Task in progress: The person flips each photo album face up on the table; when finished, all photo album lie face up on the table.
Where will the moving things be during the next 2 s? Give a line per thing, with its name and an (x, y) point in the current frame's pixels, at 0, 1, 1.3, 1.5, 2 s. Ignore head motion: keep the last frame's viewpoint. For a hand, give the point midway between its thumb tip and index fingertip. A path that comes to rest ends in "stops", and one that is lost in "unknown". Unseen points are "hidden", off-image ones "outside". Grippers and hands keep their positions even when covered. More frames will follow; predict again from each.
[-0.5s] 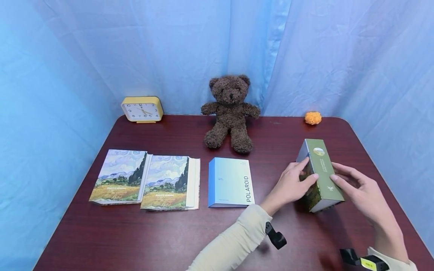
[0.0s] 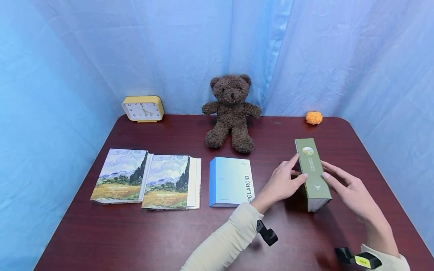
green photo album with landscape painting cover: (312, 175) (295, 177) (296, 179) stops
left hand: (306, 163) (291, 166) (288, 171) (287, 172) (281, 174)
right hand: (324, 169) (304, 174) (304, 177) stops

